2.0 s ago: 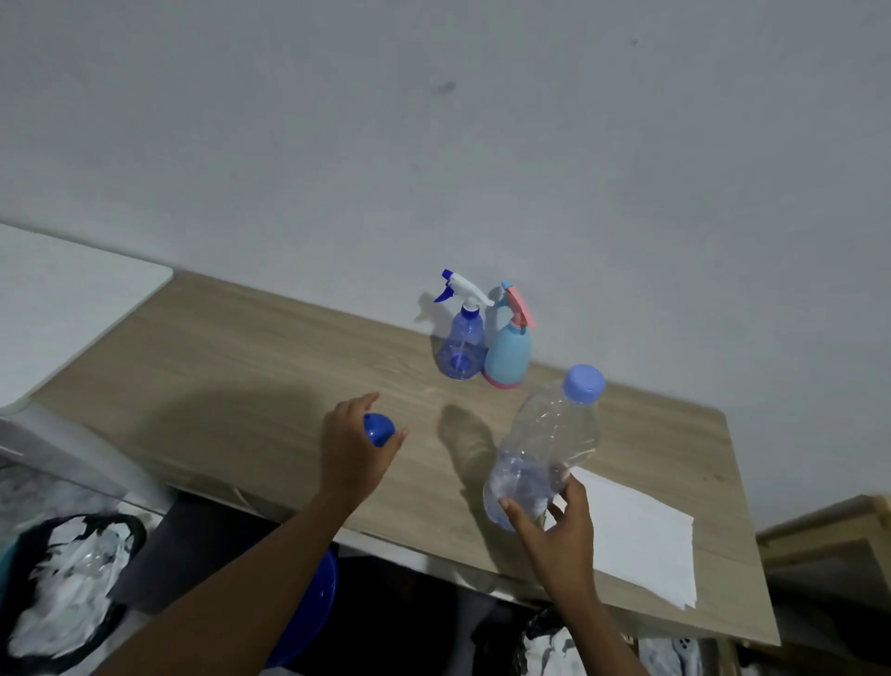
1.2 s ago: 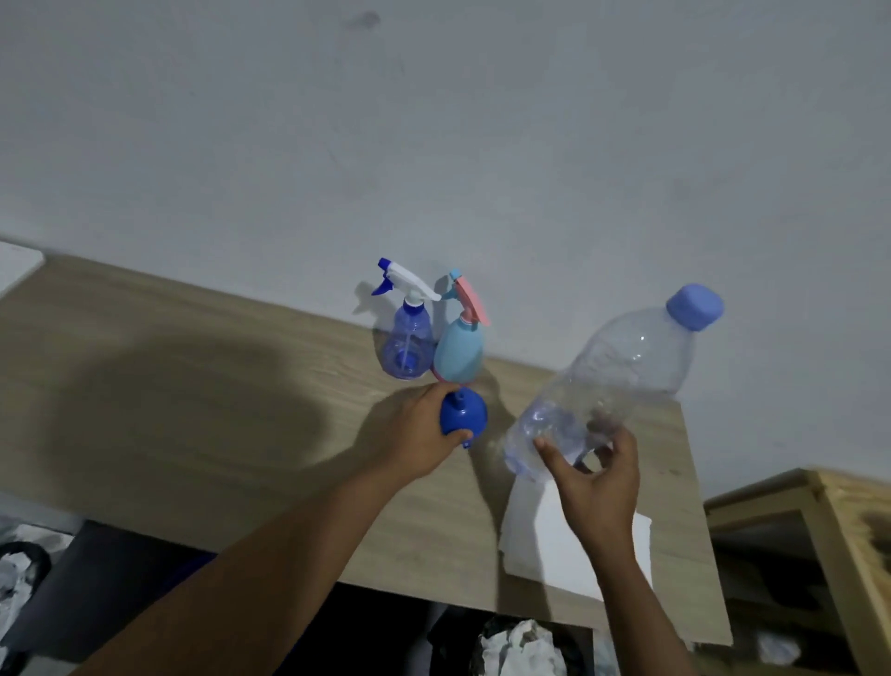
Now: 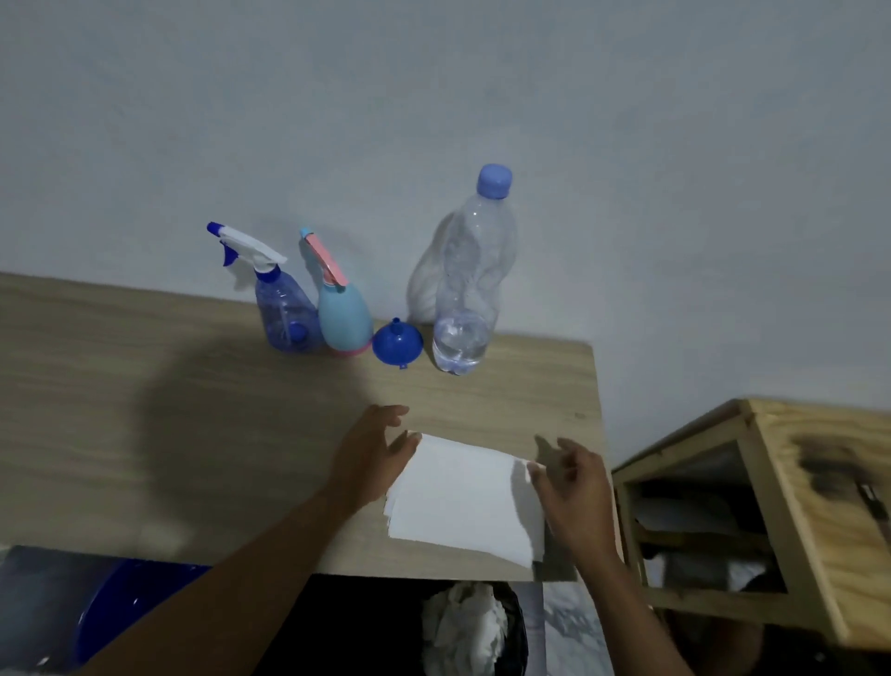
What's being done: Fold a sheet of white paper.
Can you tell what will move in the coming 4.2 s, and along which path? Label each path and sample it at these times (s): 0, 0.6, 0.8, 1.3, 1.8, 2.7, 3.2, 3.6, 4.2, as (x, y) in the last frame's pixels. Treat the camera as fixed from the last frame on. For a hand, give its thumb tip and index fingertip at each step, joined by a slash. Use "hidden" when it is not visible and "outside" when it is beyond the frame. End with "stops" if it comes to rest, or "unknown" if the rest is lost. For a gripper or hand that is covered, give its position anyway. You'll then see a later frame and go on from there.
left hand: (414, 436)/(403, 411) (416, 458)/(410, 451) (413, 457)/(412, 435) (407, 439)/(413, 437) (411, 437)/(416, 443) (426, 459)/(433, 454) (415, 440)/(419, 433) (401, 444)/(409, 433) (425, 457)/(401, 466)
right hand: (531, 464)/(554, 437) (521, 510)/(547, 468) (521, 510)/(547, 468) (521, 510)/(547, 468) (519, 511)/(551, 466) (520, 504)/(530, 477) (538, 491)/(537, 487) (546, 489)/(542, 480) (562, 471)/(557, 468)

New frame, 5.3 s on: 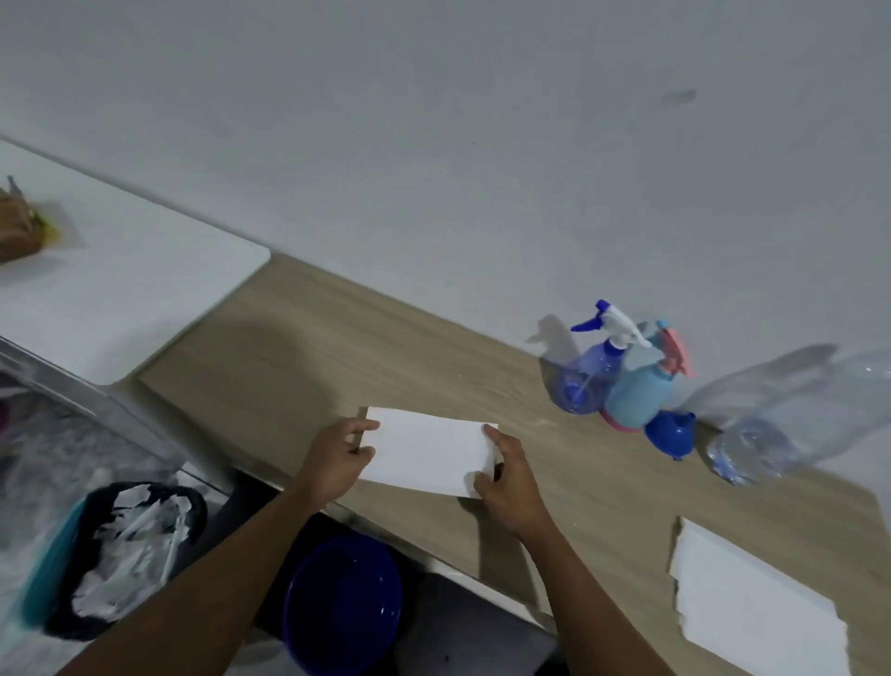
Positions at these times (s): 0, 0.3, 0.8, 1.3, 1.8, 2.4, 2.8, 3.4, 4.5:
white paper sheet: (426, 452) (403, 410) (395, 397) (411, 407) (518, 456) (618, 506) (613, 564) (546, 566) (470, 379)
stack of white paper sheets: (756, 604) (756, 604) (756, 604) (756, 604) (756, 604) (756, 604) (771, 647) stops
left hand: (369, 451)/(378, 428) (353, 432)/(354, 396) (383, 406)/(372, 375) (403, 433)/(389, 403) (520, 497)/(496, 464) (615, 529)/(599, 480) (609, 600)/(595, 538) (523, 587)/(521, 539) (447, 386)/(452, 359)
right hand: (479, 480)/(484, 432) (461, 427)/(457, 392) (416, 391)/(426, 366) (419, 409)/(430, 377) (530, 463)/(533, 424) (621, 512)/(642, 481) (622, 577)/(638, 536) (548, 580)/(571, 557) (487, 383)/(501, 367)

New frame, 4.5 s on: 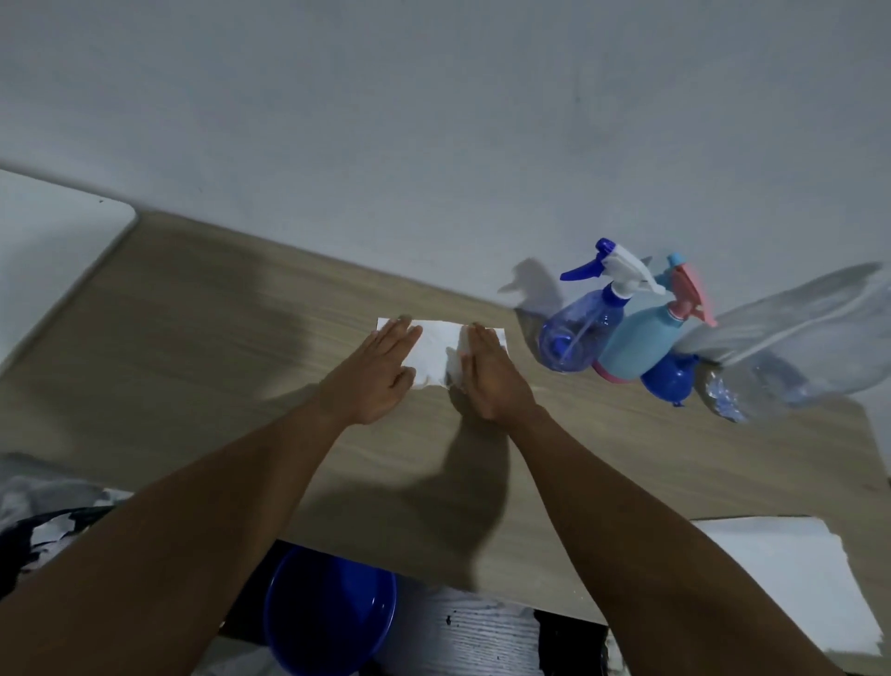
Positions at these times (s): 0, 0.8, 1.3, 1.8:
white paper sheet: (439, 353) (473, 468) outside outside
left hand: (411, 368)/(413, 329) (423, 462)/(432, 450) outside outside
right hand: (461, 356)/(474, 330) (532, 487)/(513, 480) outside outside

